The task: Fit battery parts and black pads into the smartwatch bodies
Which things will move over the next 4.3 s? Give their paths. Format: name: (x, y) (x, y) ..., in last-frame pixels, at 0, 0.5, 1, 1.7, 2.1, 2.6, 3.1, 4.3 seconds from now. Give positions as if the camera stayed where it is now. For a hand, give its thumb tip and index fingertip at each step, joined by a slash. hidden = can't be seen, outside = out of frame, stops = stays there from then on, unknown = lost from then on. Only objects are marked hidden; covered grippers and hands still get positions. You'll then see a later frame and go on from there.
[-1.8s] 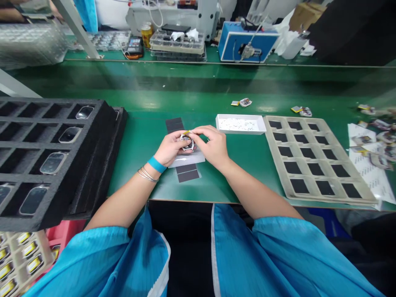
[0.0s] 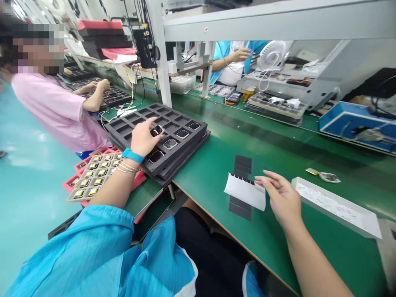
smartwatch body with yellow battery: (329, 177) (329, 177) (329, 164) (291, 171) (285, 173) (283, 176) (279, 183) (278, 168)
left hand: (161, 136)/(157, 119) (162, 135)/(161, 131) (212, 171)/(224, 165) (269, 175)/(271, 163) (270, 185)/(267, 166) (269, 188)/(267, 169) (266, 195)/(270, 178) (264, 171)/(260, 159)
right hand: (262, 177)/(262, 173) (332, 158)/(334, 159) (312, 168)/(326, 167) (272, 176)/(270, 175) (269, 178)/(265, 179) (266, 180)/(263, 180) (261, 186)/(261, 186) (259, 178)/(262, 171)

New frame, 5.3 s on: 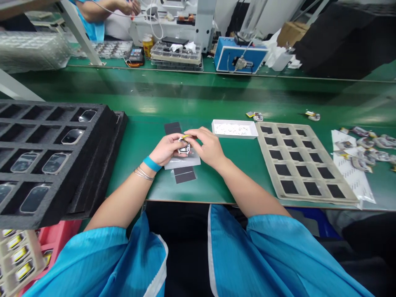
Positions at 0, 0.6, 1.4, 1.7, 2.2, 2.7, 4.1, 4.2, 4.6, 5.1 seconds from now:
smartwatch body with yellow battery: (184, 146) (176, 141) (176, 141) (177, 141) (180, 145) (179, 143) (184, 140) (184, 139) (182, 136) (21, 131)
left hand: (190, 144)/(188, 139) (178, 138)/(176, 134) (178, 137)/(177, 133) (178, 138)/(178, 133) (183, 141)/(185, 137) (183, 140)/(184, 135) (189, 141)/(189, 135) (189, 140)/(189, 135) (185, 137)/(185, 131) (48, 142)/(8, 112)
right hand: (187, 137)/(182, 135) (188, 145)/(184, 145) (187, 143)/(185, 145) (189, 140)/(190, 142) (182, 145)/(189, 138) (185, 143)/(185, 139) (180, 146)/(180, 133) (180, 146)/(180, 133) (180, 146)/(183, 130) (184, 138)/(186, 131)

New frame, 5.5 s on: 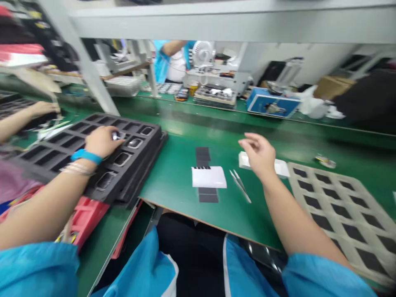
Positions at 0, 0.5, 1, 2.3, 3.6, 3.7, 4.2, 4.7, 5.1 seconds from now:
smartwatch body with yellow battery: (257, 148) (248, 144) (241, 140) (217, 155) (210, 150) (213, 152) (218, 157) stops
left hand: (123, 140)/(118, 133) (122, 132)/(120, 129) (214, 147)/(213, 145) (220, 164)/(220, 151) (214, 156)/(213, 146) (215, 155)/(214, 145) (221, 163)/(219, 151) stops
right hand: (242, 141)/(243, 135) (246, 150)/(251, 154) (237, 138)/(242, 138) (218, 161)/(217, 163) unknown

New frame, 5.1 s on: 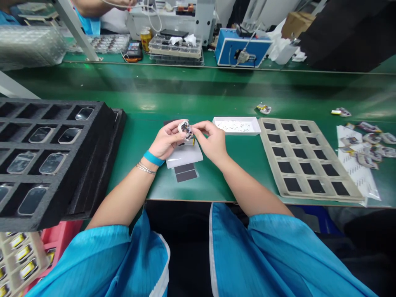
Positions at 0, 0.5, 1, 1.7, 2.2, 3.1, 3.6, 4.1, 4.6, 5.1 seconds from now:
smartwatch body with yellow battery: (186, 130) (181, 130) (189, 141) (172, 137) (173, 136) (173, 137) (178, 139) (179, 142) (180, 141) (184, 140)
left hand: (188, 135)/(186, 122) (182, 132)/(183, 120) (192, 139)/(193, 134) (177, 132)/(176, 129) (178, 133)/(178, 129) (178, 133)/(179, 129) (183, 134)/(184, 132) (186, 138)/(188, 136) (185, 137)/(187, 134) (188, 143)/(191, 136)
right hand: (191, 129)/(191, 130) (198, 135)/(196, 127) (191, 132)/(185, 130) (187, 144)/(183, 145) (187, 144)/(182, 145) (186, 142)/(184, 145) (184, 138)/(188, 138) (184, 144)/(189, 136) (186, 142)/(186, 136) (189, 132)/(187, 134)

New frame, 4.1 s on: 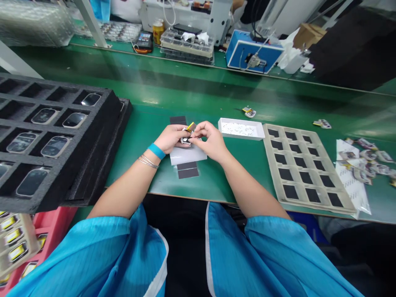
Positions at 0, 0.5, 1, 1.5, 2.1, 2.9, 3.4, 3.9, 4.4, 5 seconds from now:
smartwatch body with yellow battery: (186, 138) (186, 137) (190, 137) (188, 133) (190, 131) (54, 86) (64, 98) stops
smartwatch body with yellow battery: (249, 112) (249, 112) (249, 112) (249, 112) (249, 112) (249, 112) (232, 103) (216, 102) (186, 117) (193, 121)
left hand: (191, 135)/(194, 133) (191, 134)/(193, 131) (194, 139)/(197, 133) (190, 130)/(194, 125) (197, 133)/(196, 124) (70, 95)/(44, 72) (74, 96)/(64, 97) (179, 133)/(178, 116) (185, 123)/(186, 112) (193, 137)/(185, 118)
right hand: (189, 140)/(196, 132) (191, 138)/(192, 133) (196, 129)/(194, 131) (190, 136)/(188, 132) (187, 137)/(190, 122) (197, 123)/(197, 118) (224, 107)/(232, 104) (208, 110)/(208, 100) (195, 126)/(198, 121) (191, 130)/(184, 131)

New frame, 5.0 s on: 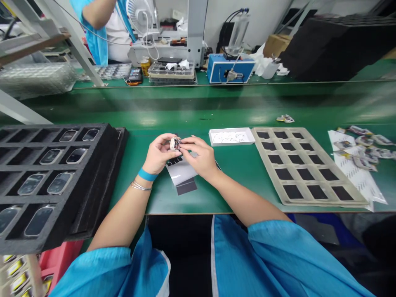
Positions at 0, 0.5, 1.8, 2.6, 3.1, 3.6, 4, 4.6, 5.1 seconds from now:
smartwatch body with yellow battery: (175, 144) (178, 145) (174, 143) (183, 154) (179, 158) (168, 156) (168, 155) (168, 154) (175, 157)
left hand: (183, 154)/(174, 138) (183, 152)/(175, 137) (175, 147)/(173, 135) (185, 156)/(187, 145) (185, 152)/(184, 148) (175, 151)/(174, 148) (175, 149)/(173, 146) (174, 149)/(173, 146) (181, 152)/(181, 147)
right hand: (181, 148)/(175, 150) (192, 142)/(187, 145) (181, 155)/(182, 146) (186, 145)/(187, 145) (182, 144)/(181, 142) (185, 156)/(181, 157) (184, 157)/(180, 158) (182, 155)/(182, 158) (179, 156)/(184, 153)

